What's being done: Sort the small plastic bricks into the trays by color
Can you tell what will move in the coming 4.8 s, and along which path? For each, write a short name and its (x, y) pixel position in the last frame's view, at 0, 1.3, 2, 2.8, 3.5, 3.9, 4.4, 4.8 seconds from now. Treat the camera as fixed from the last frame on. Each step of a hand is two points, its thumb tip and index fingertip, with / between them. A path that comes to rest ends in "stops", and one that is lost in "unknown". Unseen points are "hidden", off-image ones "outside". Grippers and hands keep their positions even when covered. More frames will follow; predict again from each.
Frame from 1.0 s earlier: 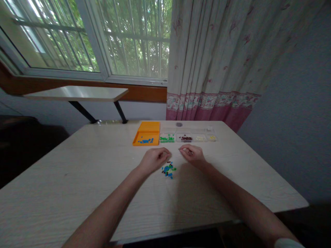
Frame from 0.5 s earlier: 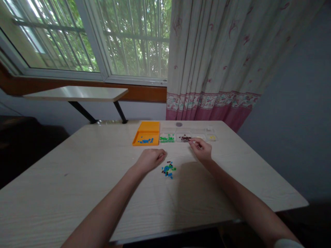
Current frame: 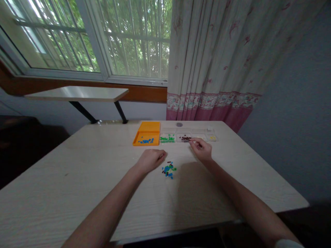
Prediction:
small green brick: (175, 169) (174, 169) (174, 159) (175, 154) (174, 155) (168, 147) (164, 142) (164, 142)
left hand: (165, 156)/(162, 159) (166, 157)/(163, 160) (173, 160)/(174, 161) (172, 156)/(172, 154) (171, 157)/(172, 155) (166, 150)/(165, 148) (162, 146)/(161, 143) (163, 146)/(162, 145)
right hand: (191, 142)/(190, 141) (175, 170)/(176, 167) (175, 161)/(173, 158) (177, 156)/(175, 154) (176, 157)/(174, 155) (176, 159)/(174, 157) (176, 167)/(174, 166) (177, 165)/(174, 164)

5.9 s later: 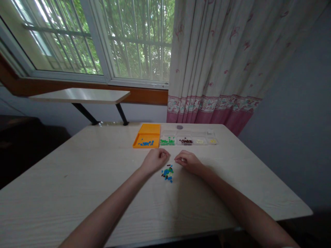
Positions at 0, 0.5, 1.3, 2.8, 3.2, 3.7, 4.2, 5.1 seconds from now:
small white brick: (175, 159) (173, 159) (173, 159) (188, 145) (203, 136) hidden hidden hidden
left hand: (167, 155)/(169, 156) (173, 161)/(173, 162) (172, 160)/(172, 162) (165, 162)/(162, 164) (166, 162)/(162, 164) (162, 170)/(162, 169) (166, 169)/(165, 170) (172, 163)/(171, 163)
right hand: (176, 162)/(175, 161) (176, 161)/(173, 159) (175, 162)/(174, 160) (189, 147)/(188, 146) (205, 137)/(205, 137) (195, 142)/(194, 143) (175, 167)/(173, 167) (175, 164)/(175, 163)

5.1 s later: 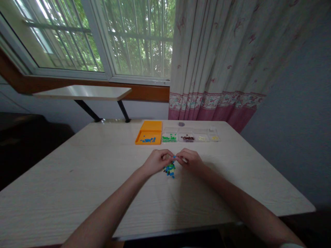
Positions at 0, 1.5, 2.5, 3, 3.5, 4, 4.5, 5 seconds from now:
small blue brick: (174, 157) (145, 137) hidden hidden hidden hidden hidden hidden
small blue brick: hidden (175, 164) (176, 158) (175, 156) (173, 154) (161, 141) (161, 141) (144, 138)
left hand: (174, 159)/(173, 159) (145, 138)/(145, 138) (154, 142)/(154, 141) (173, 157)/(173, 155) (171, 156)/(172, 155) (160, 144)/(160, 142) (161, 144)/(160, 143) (144, 138)/(143, 138)
right hand: (177, 160)/(177, 159) (179, 165)/(176, 166) (178, 158)/(177, 158) (177, 156)/(176, 155) (177, 157)/(176, 155) (177, 165)/(173, 165) (178, 166)/(175, 165) (178, 167)/(177, 165)

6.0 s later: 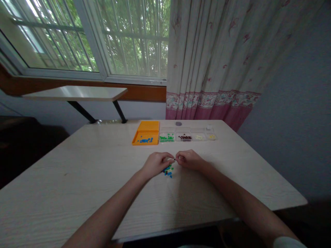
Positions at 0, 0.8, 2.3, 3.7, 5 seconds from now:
small brown brick: (175, 159) (174, 155) (190, 134) hidden hidden
long brown brick: hidden hidden (168, 161) (171, 153) (188, 136)
left hand: (173, 160)/(173, 159) (172, 158)/(172, 158) (166, 161)/(165, 162) (168, 155)/(168, 153) (161, 161)/(159, 163)
right hand: (178, 160)/(176, 160) (176, 158)/(174, 156) (191, 135)/(191, 135) (175, 154)/(173, 154) (189, 136)/(189, 135)

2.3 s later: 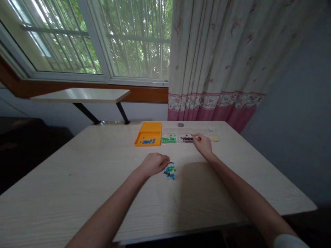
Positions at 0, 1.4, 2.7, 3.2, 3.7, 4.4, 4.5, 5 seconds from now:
long brown brick: (171, 163) (174, 155) (190, 137) hidden hidden hidden hidden hidden
left hand: (168, 163)/(167, 163) (170, 156)/(170, 155) (163, 162)/(161, 165) (163, 166)/(163, 167) (160, 166)/(161, 167) (174, 159)/(172, 159) stops
right hand: (194, 137)/(193, 137) (177, 156)/(176, 155) (192, 137)/(192, 136) (182, 151)/(181, 150) (178, 158)/(176, 158) stops

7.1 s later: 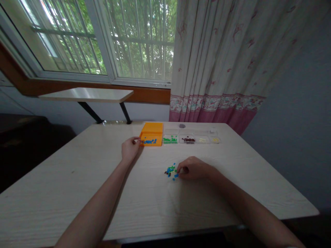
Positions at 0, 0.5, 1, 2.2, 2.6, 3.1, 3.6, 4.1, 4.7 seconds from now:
larger blue brick: (176, 175) (178, 164) (178, 160) (167, 145) (157, 138) hidden hidden hidden hidden
small blue brick: hidden hidden hidden (175, 164) (175, 164) (175, 164) (176, 158) (176, 157) (170, 148)
left hand: (140, 140)/(140, 139) (171, 158)/(173, 158) (176, 162)/(177, 160) (164, 149)/(164, 146) (155, 141)/(154, 139) (146, 140)/(144, 137) (175, 159)/(175, 158) (174, 158)/(174, 157) (169, 151)/(168, 149)
right hand: (182, 175)/(178, 174) (183, 165)/(180, 163) (182, 162)/(180, 160) (178, 166)/(176, 165) (177, 166)/(176, 165) (177, 165)/(176, 165) (179, 158)/(177, 157) (178, 158)/(177, 156) (175, 173)/(171, 170)

